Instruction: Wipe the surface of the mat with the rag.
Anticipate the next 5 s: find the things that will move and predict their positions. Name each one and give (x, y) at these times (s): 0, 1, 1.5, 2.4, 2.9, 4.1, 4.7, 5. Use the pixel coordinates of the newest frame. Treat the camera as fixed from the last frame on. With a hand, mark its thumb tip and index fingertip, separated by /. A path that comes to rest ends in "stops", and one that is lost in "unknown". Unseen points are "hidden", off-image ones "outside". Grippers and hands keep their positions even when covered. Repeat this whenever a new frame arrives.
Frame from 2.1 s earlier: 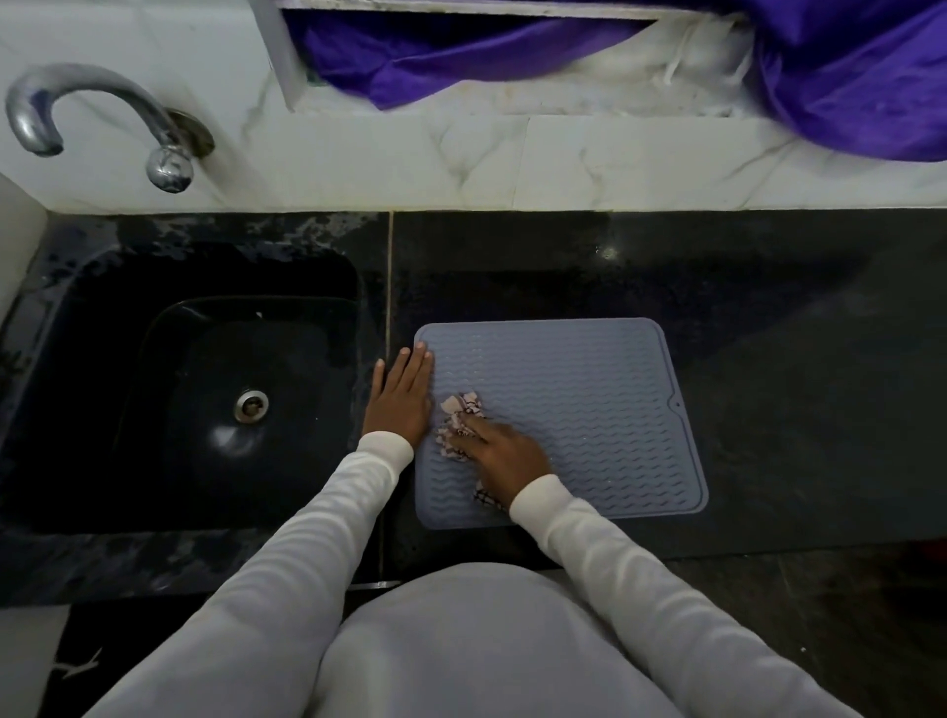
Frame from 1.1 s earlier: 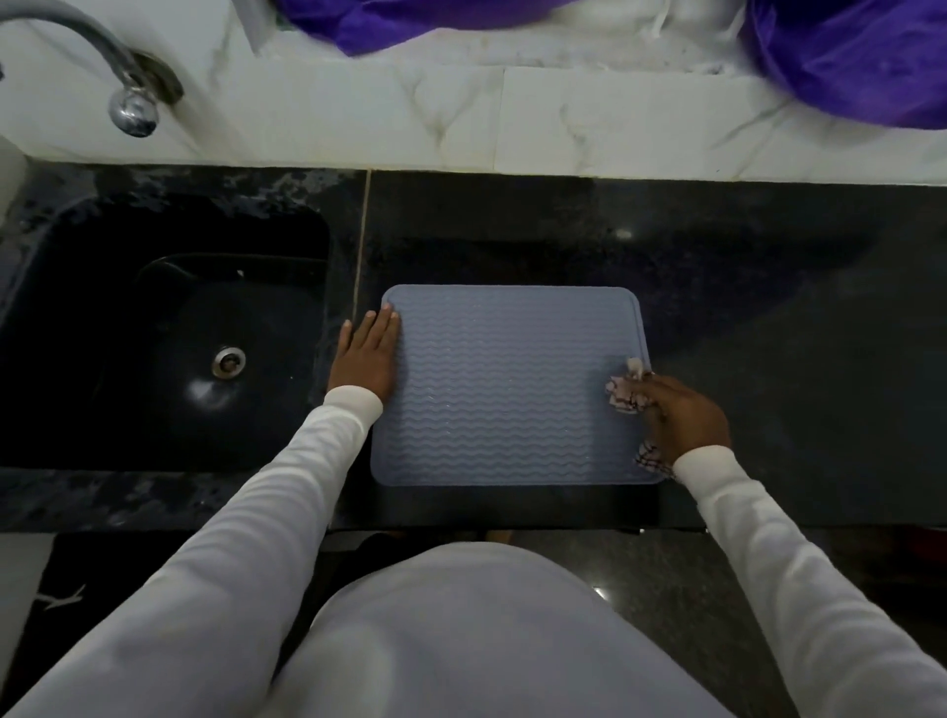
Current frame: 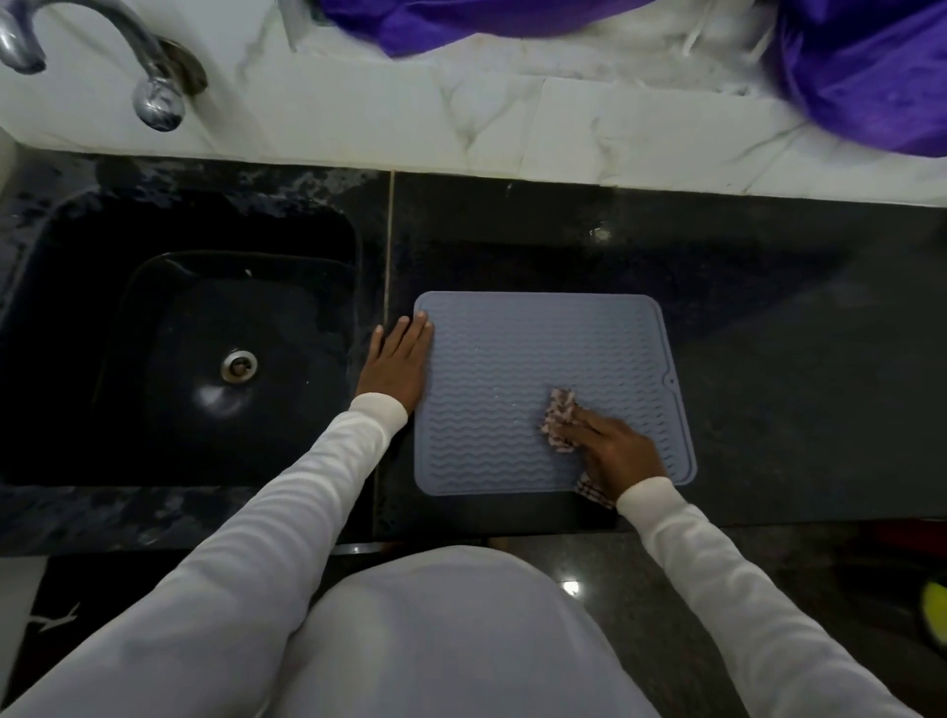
checkered rag: (564, 425) (460, 430) (576, 427) (611, 415) (490, 451) (478, 439) (620, 434) (679, 435)
right hand: (584, 460)/(554, 425) (476, 452)/(449, 433) (592, 454)/(563, 426) (626, 433)/(602, 401) (515, 474)/(489, 455) (511, 487)/(482, 452) (652, 480)/(619, 440) (698, 467)/(674, 436)

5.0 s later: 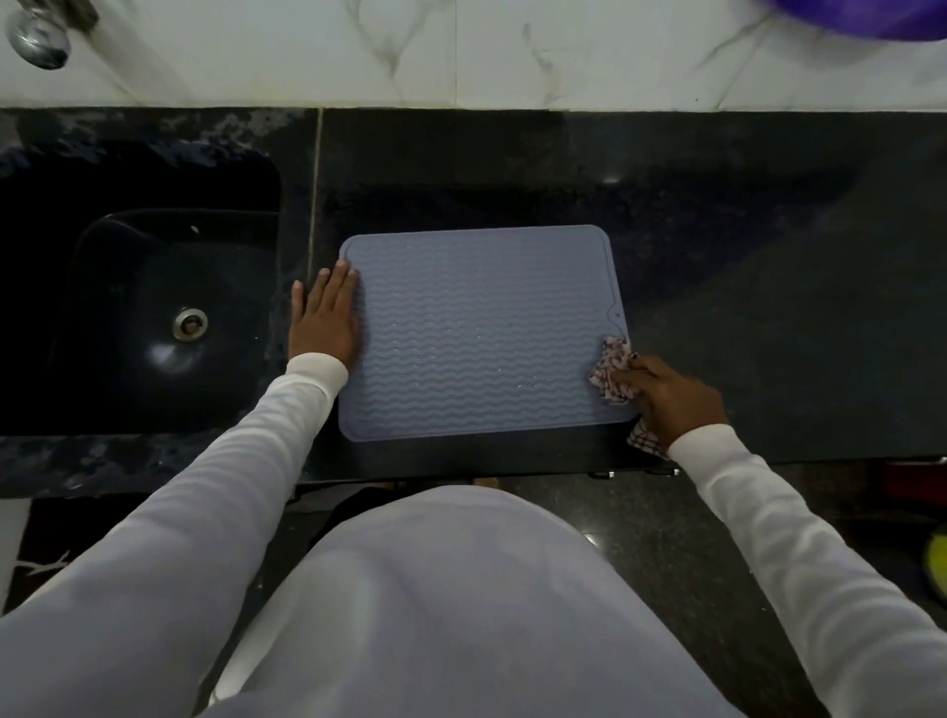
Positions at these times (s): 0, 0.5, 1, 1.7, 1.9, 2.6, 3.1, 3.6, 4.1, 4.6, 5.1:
checkered rag: (617, 375) (423, 400) (564, 387) (438, 378) (501, 379) (435, 376) (610, 395) (544, 337) (373, 256) (555, 242) (588, 245)
right hand: (636, 408)/(612, 376) (454, 414)/(425, 402) (588, 438)/(566, 393) (446, 438)/(425, 387) (517, 435)/(491, 383) (433, 415)/(418, 374) (618, 416)/(609, 398) (564, 339)/(545, 320) (399, 303)/(356, 241) (561, 261)/(556, 213) (582, 237)/(591, 225)

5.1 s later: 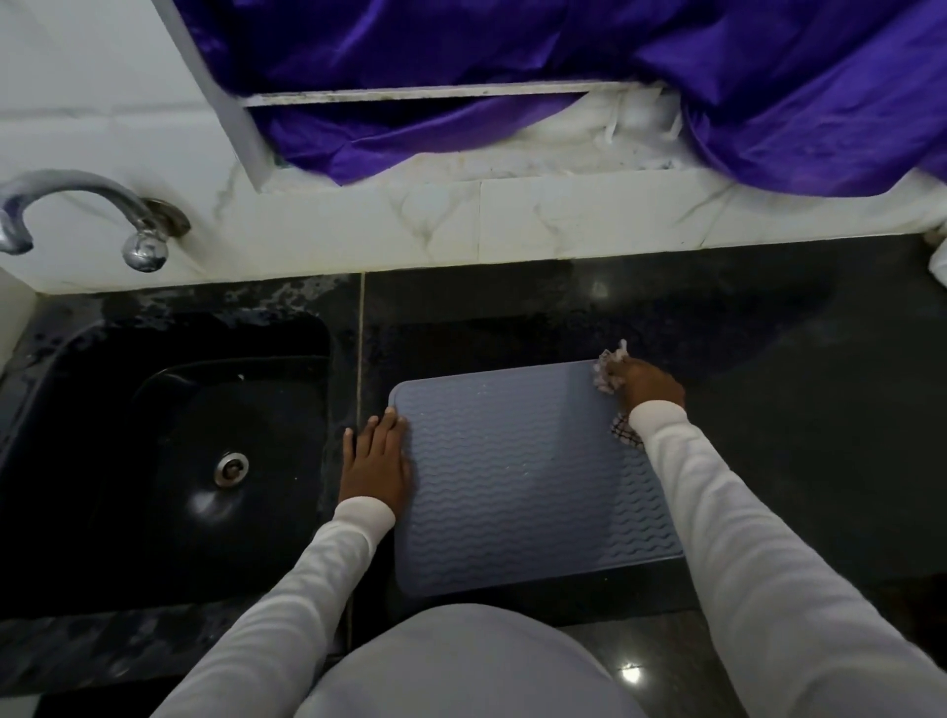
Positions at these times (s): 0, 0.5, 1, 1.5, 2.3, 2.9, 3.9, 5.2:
checkered rag: (614, 376) (429, 424) (589, 396) (445, 396) (620, 384) (445, 428) (622, 413) (526, 421)
right hand: (608, 371)/(613, 357) (447, 458)/(422, 403) (581, 403)/(580, 384) (450, 410)/(434, 374) (609, 389)/(613, 374) (464, 467)/(436, 408) (636, 433)/(615, 391) (544, 440)/(517, 403)

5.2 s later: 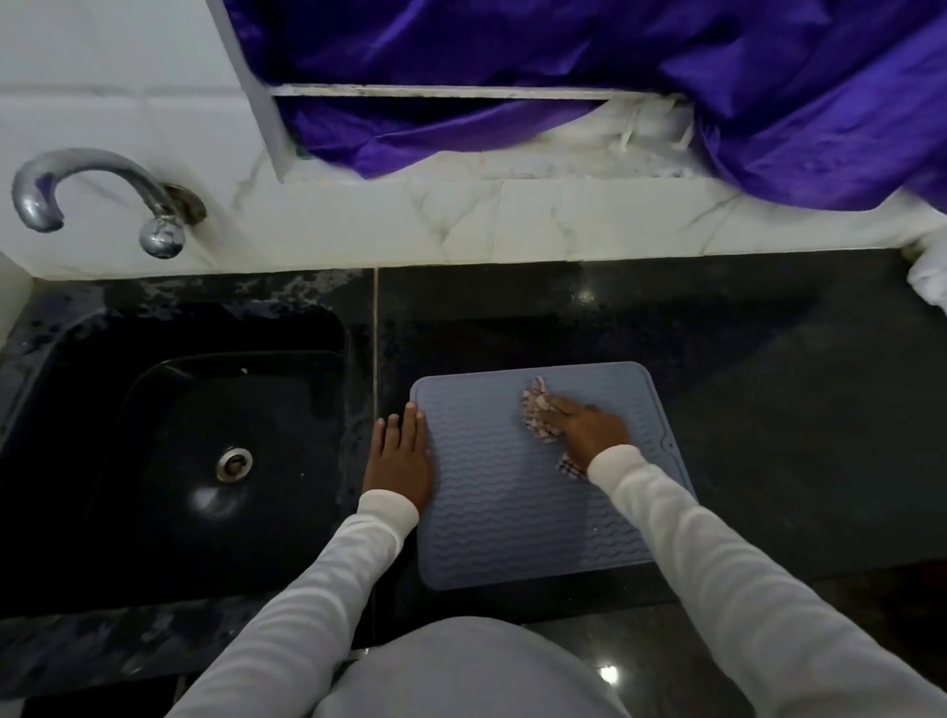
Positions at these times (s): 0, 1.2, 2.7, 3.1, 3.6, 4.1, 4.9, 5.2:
checkered rag: (543, 416) (458, 456) (611, 448) (456, 478) (557, 478) (667, 482) (501, 508) (588, 512)
right hand: (560, 434)/(534, 398) (469, 473)/(449, 438) (622, 477)/(599, 439) (473, 535)/(444, 474) (579, 527)/(549, 471) (685, 505)/(668, 468) (522, 543)/(488, 513) (618, 551)/(585, 520)

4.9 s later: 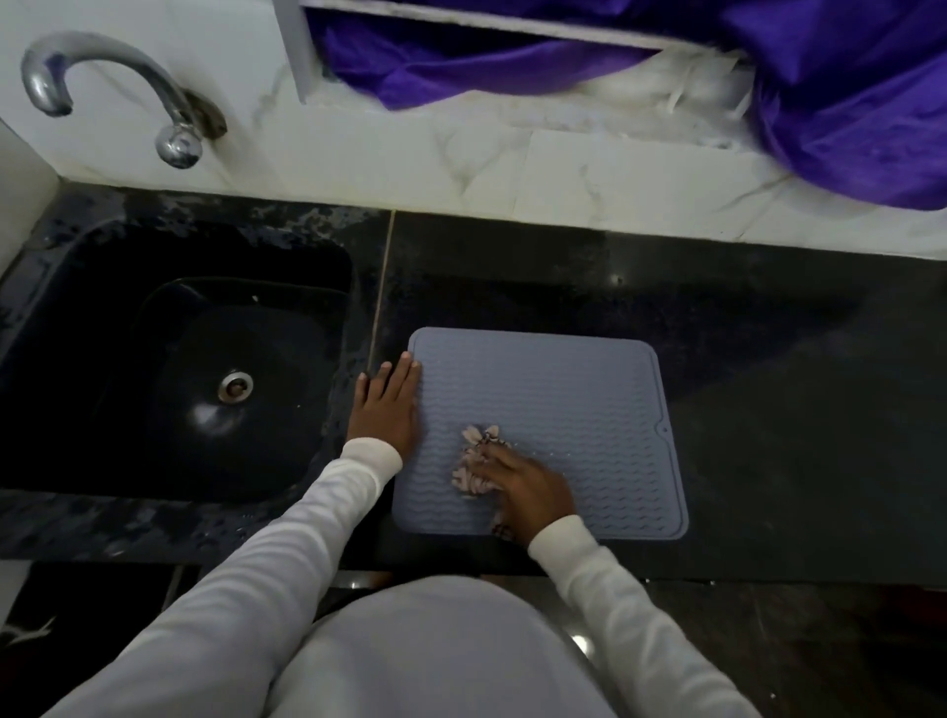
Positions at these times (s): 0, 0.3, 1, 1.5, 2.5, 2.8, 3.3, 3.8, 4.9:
checkered rag: (479, 463) (566, 481) (438, 465) (569, 466) (413, 486) (420, 484) (553, 495) (648, 497) (646, 504)
right hand: (495, 500)/(466, 466) (589, 523)/(561, 488) (460, 478)/(431, 457) (584, 509)/(564, 458) (429, 487)/(404, 476) (426, 520)/(420, 497) (572, 521)/(553, 501) (665, 519)/(646, 492) (663, 535)/(641, 510)

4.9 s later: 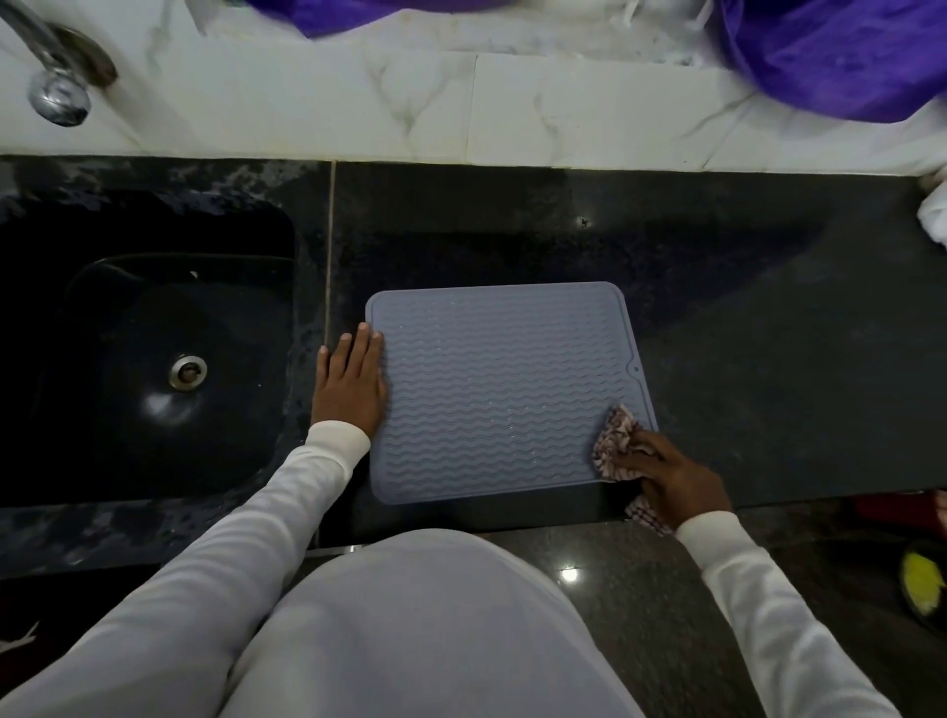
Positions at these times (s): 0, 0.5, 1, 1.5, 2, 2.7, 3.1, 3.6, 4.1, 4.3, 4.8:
checkered rag: (620, 449) (645, 453) (571, 438) (421, 308) (394, 297) (386, 314) (388, 327) (388, 304) (391, 304) (393, 316) (398, 346)
left hand: (376, 376)/(371, 336) (378, 372)/(373, 337) (376, 372)/(372, 341) (380, 365)/(371, 306) (374, 366)/(372, 302) (368, 363)/(368, 303) (369, 365)/(356, 305) (371, 356)/(361, 303) (369, 355)/(369, 305) (369, 359)/(370, 307) (368, 358)/(365, 301)
right hand: (638, 476)/(616, 455) (659, 496)/(639, 463) (578, 428)/(560, 408) (416, 324)/(404, 288) (395, 311)/(385, 287) (395, 333)/(385, 296) (395, 349)/(374, 314) (400, 323)/(386, 298) (403, 323)/(396, 301) (405, 343)/(376, 308) (400, 374)/(376, 347)

